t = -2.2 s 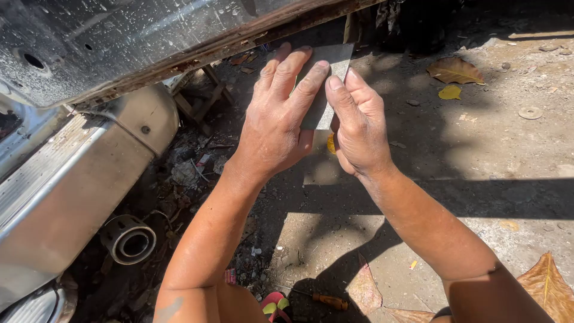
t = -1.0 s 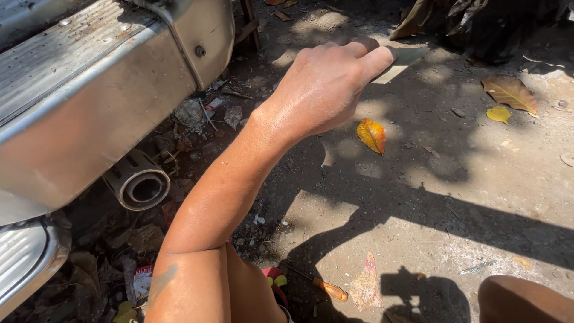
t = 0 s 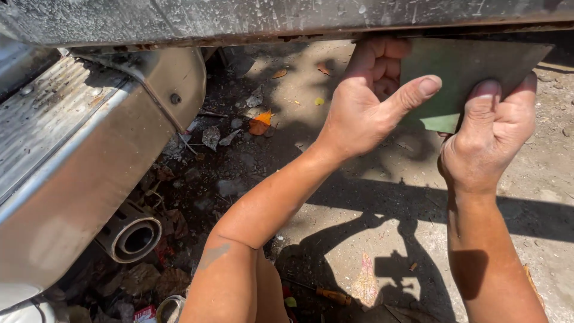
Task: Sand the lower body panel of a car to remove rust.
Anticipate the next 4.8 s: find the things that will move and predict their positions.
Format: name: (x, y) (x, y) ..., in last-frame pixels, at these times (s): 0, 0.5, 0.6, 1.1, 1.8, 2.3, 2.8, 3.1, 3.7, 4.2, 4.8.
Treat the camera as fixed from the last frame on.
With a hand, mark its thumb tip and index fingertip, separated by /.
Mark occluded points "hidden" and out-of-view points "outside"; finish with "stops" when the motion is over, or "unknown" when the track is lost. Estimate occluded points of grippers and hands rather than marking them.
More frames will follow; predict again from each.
flat green-gray metal scraper blade: (456, 79) (323, 70) (310, 67) (264, 63) (276, 60) (262, 62) (259, 62) (258, 49) (191, 50) (194, 50) (228, 45)
left hand: (426, 93)/(408, 58) (317, 65)/(323, 66) (303, 65)/(307, 64) (260, 50)/(258, 48) (266, 58)/(264, 59) (248, 47)/(253, 40) (245, 49)/(250, 47) (247, 47)/(249, 40) (186, 45)/(190, 42) (200, 59)/(193, 39) (234, 69)/(226, 28)
right hand: (482, 89)/(482, 70) (346, 67)/(346, 66) (332, 64)/(331, 60) (279, 53)/(273, 53) (303, 55)/(294, 66) (283, 54)/(275, 39) (279, 58)/(271, 42) (278, 46)/(272, 30) (280, 21)/(290, 20) (258, 88)/(269, 89) (210, 133)/(244, 59)

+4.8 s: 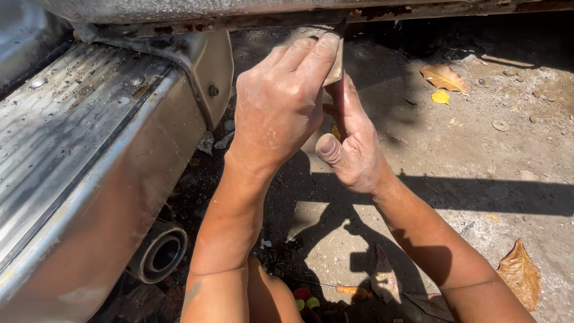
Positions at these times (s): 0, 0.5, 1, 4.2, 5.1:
flat green-gray metal scraper blade: (323, 52) (349, 85) (338, 73) (347, 65) (323, 66)
left hand: (319, 76)/(333, 34) (340, 77)/(339, 75) (315, 63)/(323, 74) (325, 70)/(348, 39) (300, 75)/(320, 42)
right hand: (316, 143)/(324, 66) (369, 89)/(359, 107) (371, 72)/(364, 79) (493, 181)/(503, 178) (497, 153)/(491, 146)

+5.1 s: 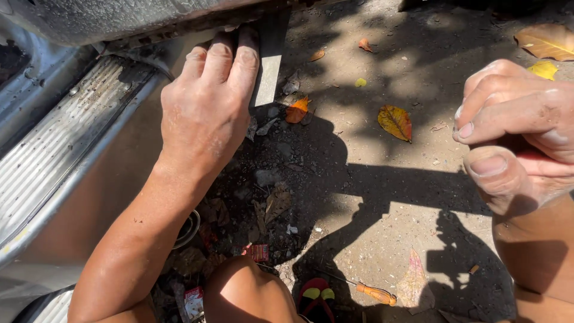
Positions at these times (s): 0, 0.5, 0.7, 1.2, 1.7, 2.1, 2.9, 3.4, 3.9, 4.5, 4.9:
flat green-gray metal scraper blade: (260, 56) (298, 54) (294, 44) (321, 35) (362, 48) (360, 54) (318, 62) (317, 61) (316, 68) (291, 70) (282, 67)
left hand: (240, 68)/(246, 33) (284, 52)/(291, 16) (274, 54)/(284, 12) (295, 48)/(307, 19) (340, 115)/(326, 39) (340, 47)/(335, 39) (296, 64)/(290, 56) (302, 60)/(296, 52) (293, 67)/(288, 61) (273, 65)/(264, 54) (261, 63)/(251, 53)
right hand: (471, 143)/(472, 133) (418, 133)/(435, 138) (418, 128)/(438, 136) (429, 124)/(441, 131) (388, 44)/(377, 26) (385, 43)/(381, 28) (332, 48)/(330, 43) (343, 47)/(336, 47) (329, 46)/(322, 47) (314, 53)/(308, 54) (305, 54)/(301, 57)

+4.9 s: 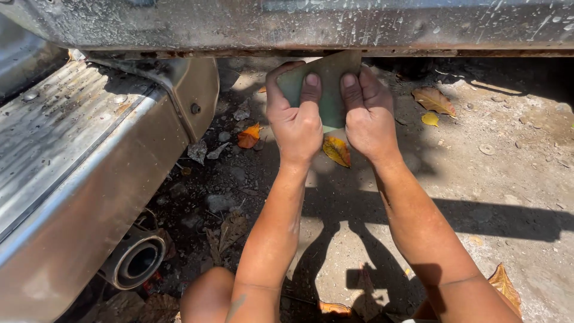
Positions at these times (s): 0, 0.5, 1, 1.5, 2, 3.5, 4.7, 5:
flat green-gray metal scraper blade: (326, 88) (330, 84) (337, 84) (344, 82) (373, 82) (347, 91) (338, 90) (352, 86)
left hand: (312, 81)/(303, 69) (315, 74)/(305, 65) (326, 76)/(315, 67) (337, 71)/(325, 59) (362, 74)/(352, 59) (334, 79)/(330, 71) (329, 78)/(320, 78) (343, 78)/(335, 77)
right hand: (347, 81)/(340, 83) (348, 81)/(339, 84) (357, 81)/(349, 82) (367, 79)/(359, 76) (389, 77)/(379, 76) (365, 77)/(352, 88) (355, 85)/(345, 74) (369, 82)/(360, 71)

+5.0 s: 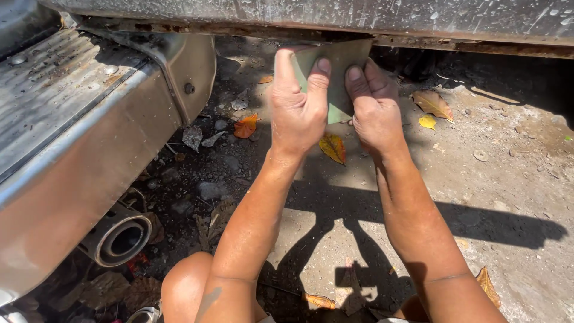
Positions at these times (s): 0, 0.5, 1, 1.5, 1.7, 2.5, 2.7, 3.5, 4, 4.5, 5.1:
flat green-gray metal scraper blade: (334, 77) (329, 73) (312, 81) (323, 76) (327, 74) (327, 79) (327, 77) (327, 79) (330, 75) (323, 84) (335, 88)
left hand: (324, 68)/(315, 67) (314, 67)/(305, 77) (304, 65)/(292, 74) (310, 65)/(302, 73) (311, 66)/(305, 75) (313, 67)/(308, 59) (311, 68)/(302, 58) (310, 69)/(302, 70) (310, 65)/(306, 63) (312, 68)/(306, 67) (321, 79)/(314, 83)
right hand: (351, 75)/(342, 64) (345, 73)/(334, 69) (335, 74)/(325, 65) (339, 73)/(328, 66) (344, 74)/(334, 69) (347, 74)/(338, 70) (346, 75)/(336, 69) (346, 74)/(337, 74) (346, 75)/(337, 74) (347, 78)/(339, 77) (364, 79)/(365, 77)

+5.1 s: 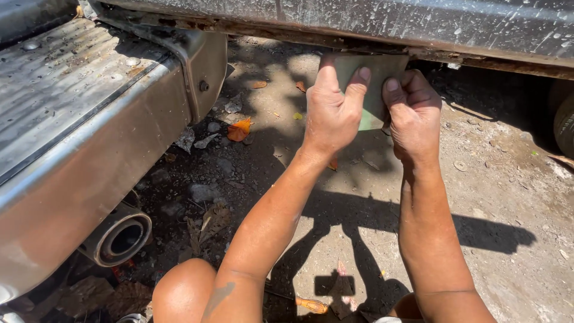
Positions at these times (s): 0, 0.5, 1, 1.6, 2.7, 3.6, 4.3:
flat green-gray metal scraper blade: (371, 88) (317, 103) (360, 78) (370, 55) (376, 53) (441, 61) (468, 49)
left hand: (363, 77)/(355, 81) (310, 94)/(297, 95) (371, 86)/(376, 74) (346, 66)/(388, 36) (354, 59)/(373, 35) (415, 72)/(457, 50) (449, 64)/(479, 45)
right hand: (398, 81)/(399, 80) (436, 67)/(440, 81) (351, 95)/(336, 92) (418, 111)/(424, 92) (408, 116)/(415, 93) (430, 107)/(424, 117) (447, 109)/(454, 107)

